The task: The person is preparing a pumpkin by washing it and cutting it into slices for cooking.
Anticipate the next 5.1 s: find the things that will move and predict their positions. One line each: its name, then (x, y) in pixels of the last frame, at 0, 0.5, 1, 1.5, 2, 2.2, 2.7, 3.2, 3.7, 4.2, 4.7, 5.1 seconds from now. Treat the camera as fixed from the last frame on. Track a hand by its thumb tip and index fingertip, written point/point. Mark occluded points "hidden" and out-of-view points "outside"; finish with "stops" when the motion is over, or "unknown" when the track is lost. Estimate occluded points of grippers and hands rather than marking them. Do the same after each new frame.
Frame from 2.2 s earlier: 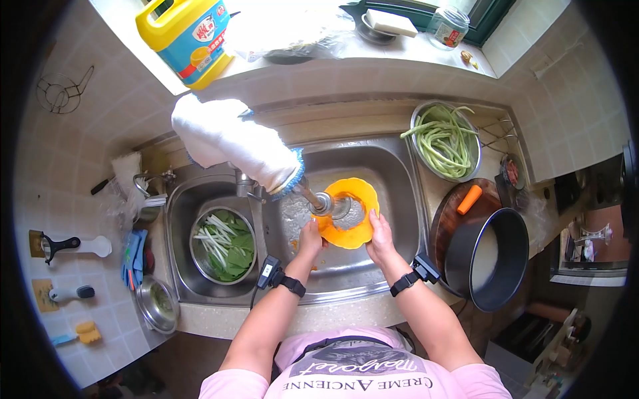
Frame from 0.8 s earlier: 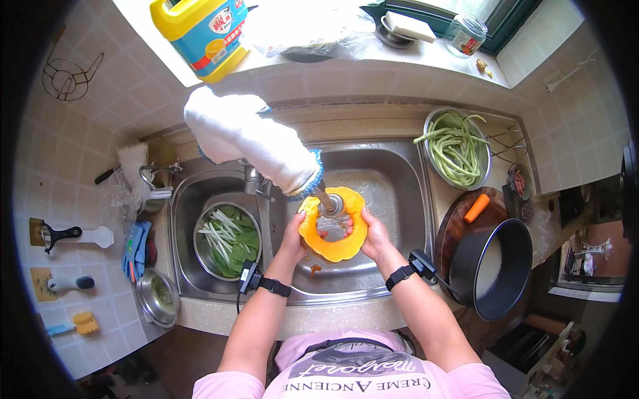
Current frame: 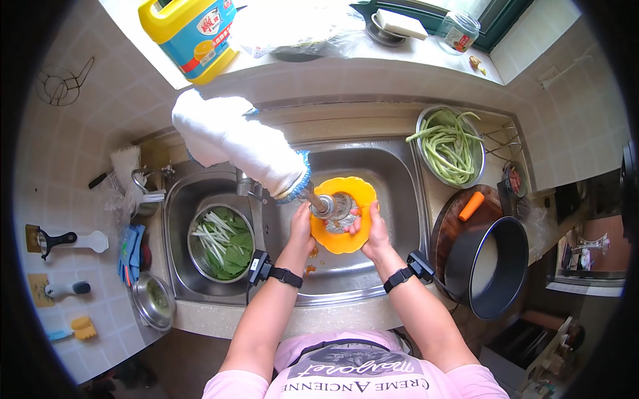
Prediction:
orange pumpkin section: (343, 214) (325, 199) (328, 203) (345, 228) (311, 226) (318, 212) (339, 229) (332, 224) (333, 205) (355, 208) (330, 194) (319, 191)
left hand: (309, 200)/(318, 201) (315, 229)/(308, 204) (307, 224)/(305, 205) (322, 216)/(316, 206) (346, 228)/(340, 200) (338, 231)/(332, 207) (308, 209)/(321, 215) (321, 211)/(312, 189) (349, 243)/(345, 213) (326, 205)/(331, 200) (323, 227)/(313, 207) (306, 217)/(296, 198)
right hand: (377, 200)/(353, 210) (340, 202)/(337, 196) (344, 198)/(341, 187) (365, 214)/(358, 214) (344, 206)/(331, 206) (339, 206)/(325, 207) (364, 209)/(369, 202) (354, 214)/(344, 214) (362, 203)/(354, 200) (387, 210)/(378, 203) (364, 199)/(354, 193) (337, 210)/(335, 199)

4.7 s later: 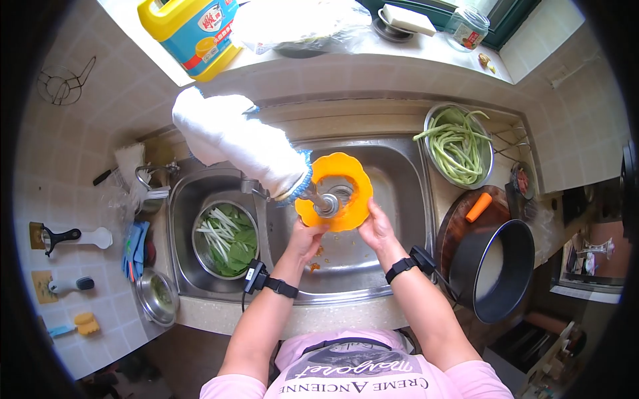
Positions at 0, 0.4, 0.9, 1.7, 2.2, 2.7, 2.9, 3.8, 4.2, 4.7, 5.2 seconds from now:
orange pumpkin section: (335, 193) (324, 189) (373, 199) (379, 214) (356, 221) (351, 243) (351, 257) (311, 256) (337, 275) (340, 278) (362, 263)
black rice cooker pot: (492, 269) (492, 269) (492, 269) (492, 269) (492, 269) (492, 269) (492, 269) (492, 269) (494, 266) (497, 271) (550, 279)
left hand: (327, 226)/(318, 205) (310, 215)/(301, 197) (330, 219)/(338, 220) (335, 208)/(331, 199) (278, 198)/(292, 195) (294, 217)/(292, 200) (330, 256)/(329, 236) (293, 250)/(282, 253) (311, 276)/(304, 280) (315, 284)/(309, 290) (331, 269)/(326, 274)
right hand: (369, 198)/(360, 192) (342, 209)/(340, 197) (385, 226)/(394, 212) (390, 241)/(398, 230) (373, 237)/(376, 228) (372, 257)/(377, 238) (373, 269)/(378, 248) (485, 318)/(477, 322) (506, 300)/(495, 301) (507, 309)/(503, 298) (544, 316)/(543, 306)

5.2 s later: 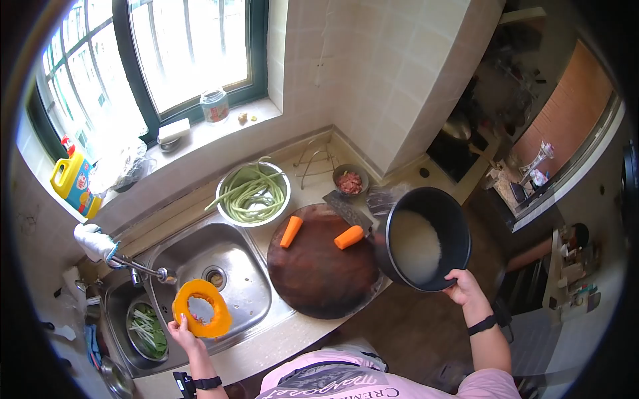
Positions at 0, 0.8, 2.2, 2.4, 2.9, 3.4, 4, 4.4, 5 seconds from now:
orange pumpkin section: (203, 308) (233, 313) (201, 322) (196, 329) (195, 325) (200, 310) (215, 284) (305, 269) (311, 262)
black rice cooker pot: (423, 239) (440, 196) (434, 186) stops
peeled carrot piece: (291, 231) (291, 231) (291, 231) (291, 231) (288, 240) (264, 184) (261, 188) stops
peeled carrot piece: (348, 237) (348, 237) (321, 204) (297, 188) (254, 201) stops
steel cleaver: (348, 211) (348, 211) (348, 211) (348, 211) (348, 211) (350, 213) (351, 215) (350, 214) (337, 268)
left hand: (179, 315)/(178, 319) (211, 328)/(211, 332) (182, 338)/(183, 341) (177, 345)/(179, 347) (177, 342)/(179, 344) (181, 326)/(182, 326) (193, 298)/(192, 301) (279, 274)/(279, 274) (297, 269)/(282, 278)
right hand: (447, 276)/(440, 267) (455, 217)/(451, 216) (324, 211)/(319, 194) (297, 195)/(293, 179) (293, 235)/(283, 232) (272, 188)/(265, 174) (378, 241)/(379, 228) (375, 240)/(373, 219) (370, 291)/(371, 284)

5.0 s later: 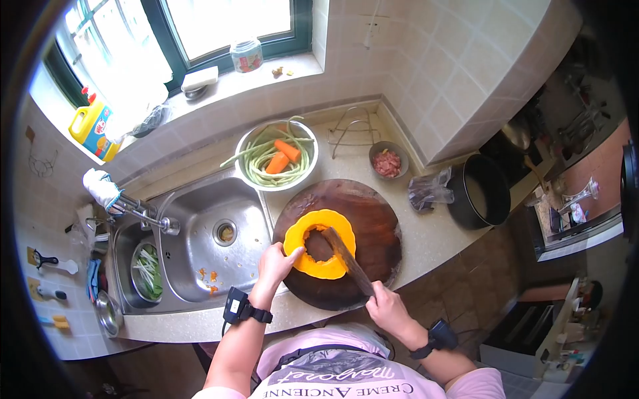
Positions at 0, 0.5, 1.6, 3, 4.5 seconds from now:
orange pumpkin section: (319, 244) (319, 244) (323, 246) (322, 245) (342, 240)
steel cleaver: (346, 257) (331, 259) (330, 255) (300, 212) (425, 238)
left hand: (302, 249)/(284, 254) (299, 251)/(283, 254) (302, 258)/(288, 258) (302, 259)/(287, 258) (350, 234)/(365, 217)
right hand: (371, 297)/(374, 290) (355, 299)/(359, 295) (348, 285)/(354, 280) (320, 245)/(326, 242) (424, 266)/(424, 270)

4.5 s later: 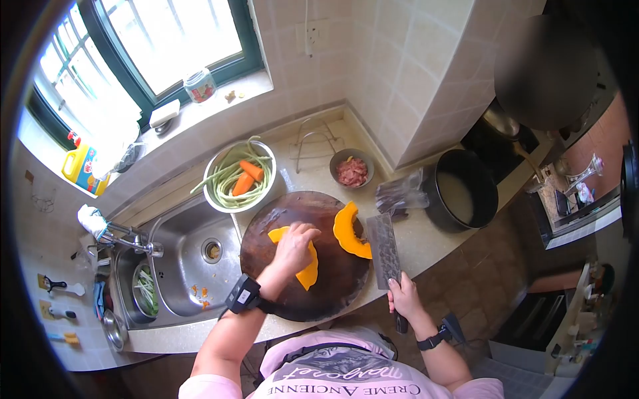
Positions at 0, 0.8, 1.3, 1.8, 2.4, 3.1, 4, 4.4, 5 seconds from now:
orange pumpkin section: (298, 257) (285, 267) (286, 267) (287, 271) stops
steel cleaver: (384, 252) (309, 258) (307, 257) (298, 245) (300, 264) (294, 263) (292, 262) (291, 255) (284, 249)
left hand: (306, 251)/(320, 233) (275, 273)/(266, 258) (275, 274)/(265, 257) (277, 277)/(271, 260) (275, 274)/(264, 254) stops
right hand: (390, 281)/(391, 284) (329, 293)/(331, 287) (323, 292)/(330, 288) (313, 278)/(319, 275) (321, 296)/(326, 293) (313, 294)/(319, 291) (310, 293)/(316, 290) (306, 283)/(312, 280) (299, 282)/(306, 278)

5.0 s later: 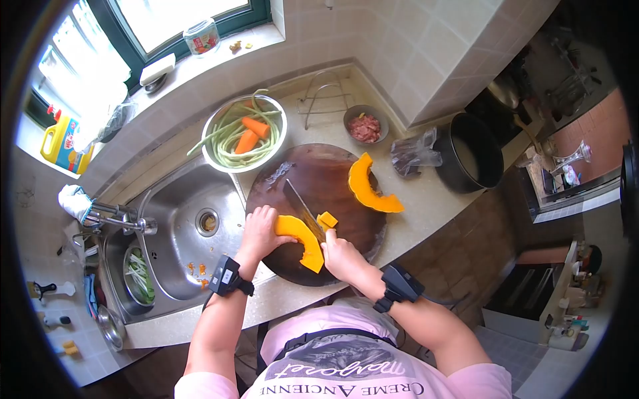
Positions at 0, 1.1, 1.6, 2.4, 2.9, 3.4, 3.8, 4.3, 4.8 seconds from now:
steel cleaver: (304, 208) (321, 228) (314, 236) (323, 235) (310, 239) (307, 224) (321, 231) (321, 230) (328, 219)
right hand: (323, 244)/(330, 240) (339, 264)/(345, 259) (336, 270)/(342, 267) (341, 271)/(346, 268) (335, 277)/(337, 274) (327, 261)/(331, 257) (337, 267)/(343, 264) (331, 264)/(337, 260) (341, 255)/(347, 251)

